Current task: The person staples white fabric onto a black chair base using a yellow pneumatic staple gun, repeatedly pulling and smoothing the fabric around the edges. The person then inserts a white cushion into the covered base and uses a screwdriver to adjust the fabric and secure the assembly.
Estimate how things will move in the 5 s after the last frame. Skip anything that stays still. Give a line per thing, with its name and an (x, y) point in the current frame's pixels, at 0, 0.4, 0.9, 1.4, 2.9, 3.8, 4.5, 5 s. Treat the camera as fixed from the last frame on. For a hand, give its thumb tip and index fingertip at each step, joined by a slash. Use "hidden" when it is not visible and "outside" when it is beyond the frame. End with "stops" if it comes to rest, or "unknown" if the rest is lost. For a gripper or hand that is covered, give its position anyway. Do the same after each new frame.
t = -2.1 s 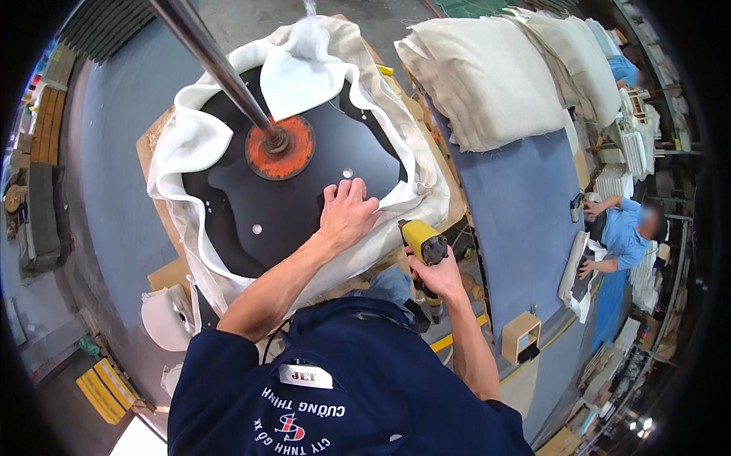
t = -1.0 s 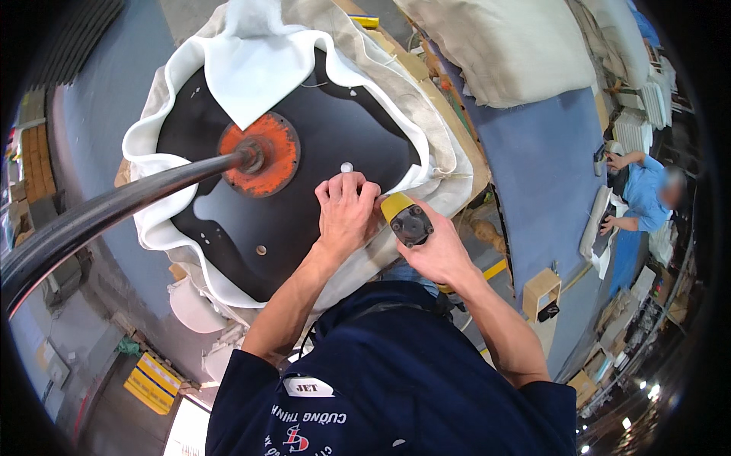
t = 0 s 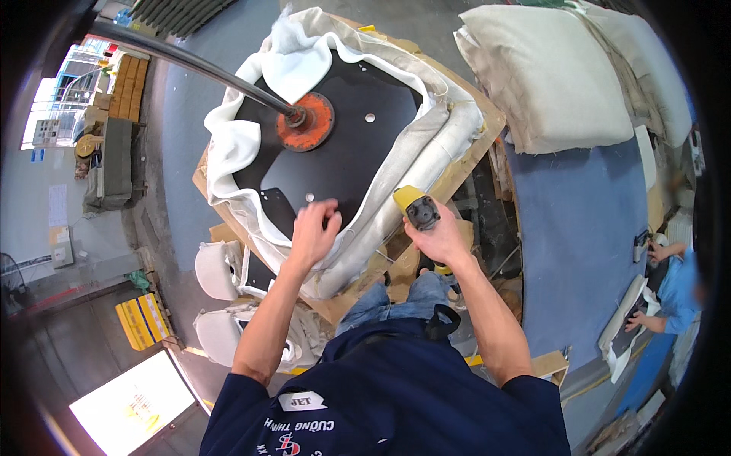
yellow pneumatic staple gun: (418, 211) (424, 205) (391, 210) (375, 208) (446, 163) (401, 138) (413, 148) (413, 151)
black chair base with white fabric cover: (326, 154) (318, 146) (309, 144) (309, 144) (313, 139) stops
left hand: (336, 217)/(335, 207) (378, 228)/(361, 220) (359, 211)/(350, 210) (357, 205)/(346, 198) (390, 214)/(406, 178) (394, 202)/(403, 167) stops
right hand: (407, 226)/(411, 196) (408, 219)/(414, 209) (375, 229)/(382, 226) (364, 227)/(369, 214) (428, 172)/(432, 174) (392, 160)/(396, 164) (399, 166)/(404, 167) (400, 170)/(404, 169)

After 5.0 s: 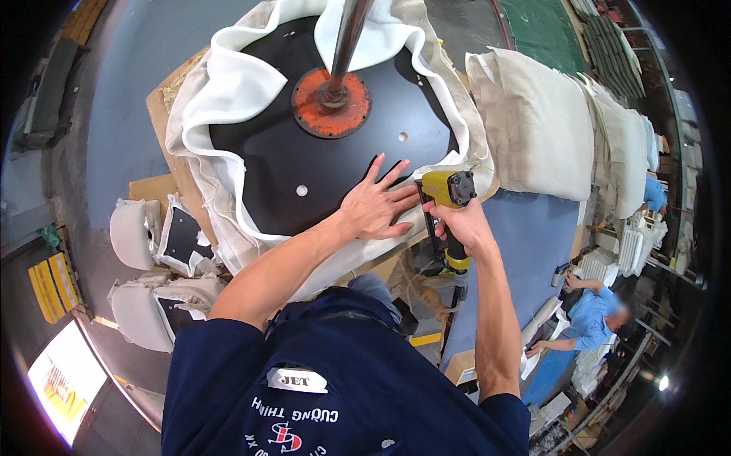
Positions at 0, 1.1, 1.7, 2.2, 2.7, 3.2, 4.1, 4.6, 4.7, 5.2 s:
yellow pneumatic staple gun: (449, 193) (441, 185) (426, 197) (433, 184) (420, 202) (413, 199) (402, 217) (416, 212) (407, 215) (405, 211)
left hand: (406, 227)/(416, 195) (394, 233)/(409, 201) (395, 234)/(403, 203) (383, 242)/(401, 210) (389, 240)/(399, 207) (388, 239)/(391, 208) (378, 251)/(382, 219) (384, 246)/(388, 214) (382, 246)/(383, 215) (390, 247)/(391, 216)
right hand: (433, 207)/(431, 204) (425, 208)/(424, 210) (415, 215)/(415, 212) (420, 204)/(421, 208) (409, 217)/(408, 219) (404, 219)/(404, 220) (391, 237)/(390, 234) (398, 231)/(400, 229) (393, 234)/(393, 231) (400, 230)/(400, 228)

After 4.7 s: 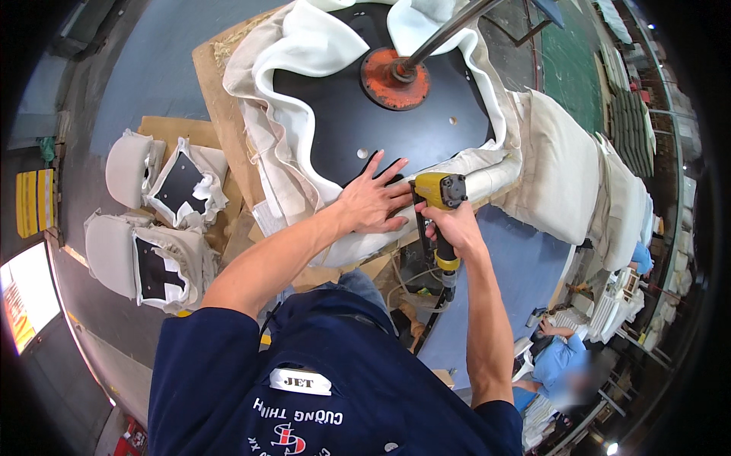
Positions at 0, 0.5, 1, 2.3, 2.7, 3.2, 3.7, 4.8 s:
yellow pneumatic staple gun: (441, 194) (439, 191) (440, 196) (432, 203) (420, 203) (453, 254) (470, 283) (489, 271)
black chair base with white fabric cover: (386, 106) (388, 110) (391, 110) (389, 110) (388, 110) (400, 104) (422, 103) (416, 98)
left hand: (404, 222)/(410, 195) (410, 226)/(417, 199) (405, 235)/(416, 203) (396, 238)/(405, 207) (390, 240)/(400, 211) (391, 231)/(403, 201) (421, 215)/(426, 186) (356, 204)/(365, 180)
right hand: (424, 208)/(422, 207) (431, 206)/(430, 206) (428, 212)/(429, 212) (418, 217)/(415, 207) (410, 220)/(410, 218) (427, 255)/(447, 231) (459, 280)/(475, 284) (442, 222)/(457, 217)

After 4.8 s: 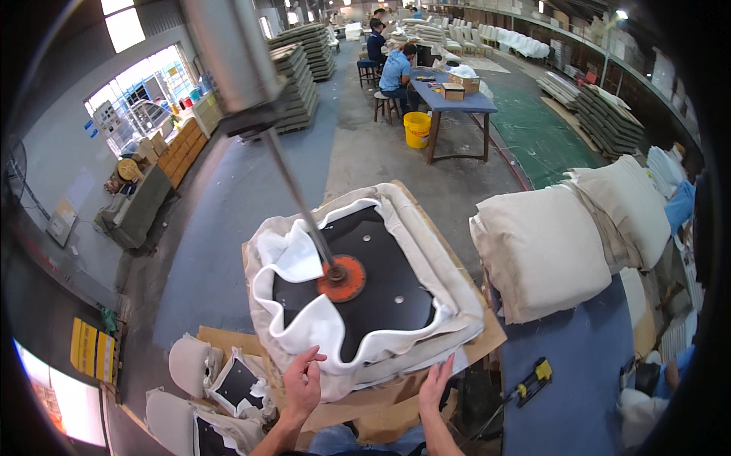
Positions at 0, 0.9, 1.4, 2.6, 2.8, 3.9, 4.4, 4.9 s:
left hand: (319, 367)/(320, 351) (363, 396)/(374, 404) (403, 372)/(413, 380) (353, 385)/(374, 398) (358, 376)/(383, 382) (358, 405)/(369, 426) (385, 391)/(394, 393) (384, 393)/(392, 391)
right hand: (436, 367)/(455, 357) (409, 371)/(405, 378) (406, 371)/(416, 392) (381, 395)/(380, 419) (380, 394)/(379, 418) (404, 414)/(391, 423) (397, 420)/(409, 440) (397, 417)/(397, 439)

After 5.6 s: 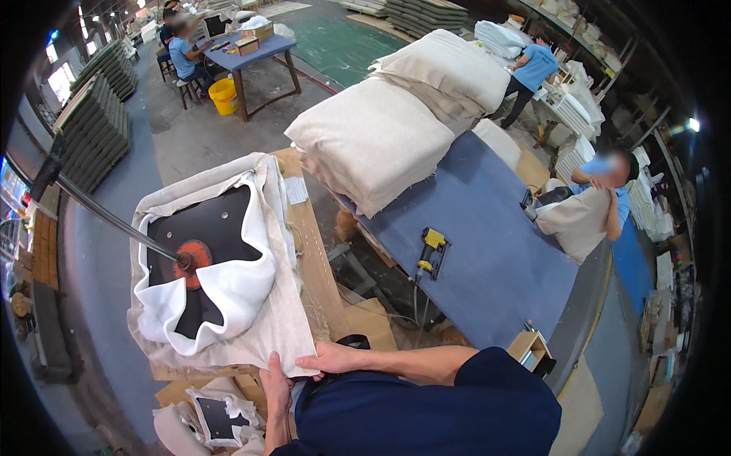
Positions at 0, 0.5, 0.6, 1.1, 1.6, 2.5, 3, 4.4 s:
black chair base with white fabric cover: (209, 260) (213, 256) (213, 256) (210, 249) (196, 263) (188, 264) (192, 264) (195, 260)
left hand: (271, 352)/(282, 354) (272, 356)/(291, 365) (274, 358)/(292, 368) (274, 371)/(289, 390) (173, 414)/(182, 409) (216, 368)/(227, 373) (196, 357)/(211, 362) (188, 375)/(203, 377)
right hand: (295, 362)/(304, 371) (299, 364)/(320, 378) (301, 367)/(323, 380) (307, 347)/(326, 367) (353, 227)/(348, 242) (227, 350)/(229, 360) (205, 371)/(226, 378) (206, 346)/(211, 361)

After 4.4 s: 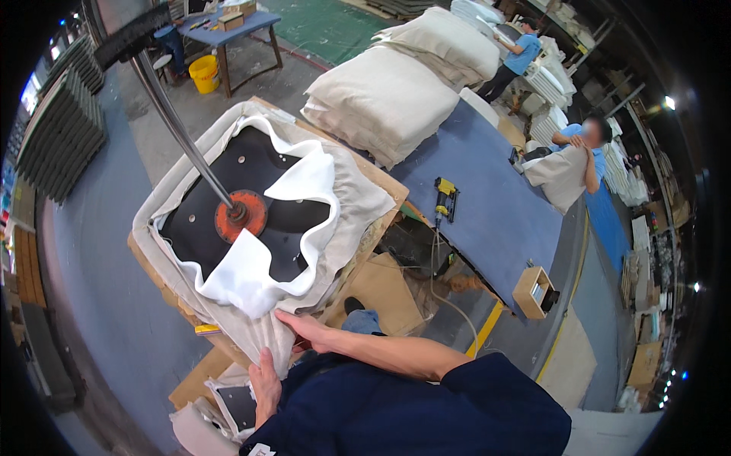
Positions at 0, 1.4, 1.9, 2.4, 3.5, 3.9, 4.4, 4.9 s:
left hand: (263, 348)/(272, 348) (269, 347)/(281, 345) (271, 361)/(269, 365) (310, 300)/(297, 287) (309, 312)/(298, 316) (310, 312)/(300, 317) (326, 324)/(320, 332) (318, 286)/(333, 290)
right hand: (276, 309)/(276, 328) (311, 289)/(307, 306) (324, 308)/(340, 320) (325, 286)/(316, 280) (343, 271)/(337, 273) (350, 267)/(346, 266) (342, 259)/(338, 279) (348, 251)/(348, 261)

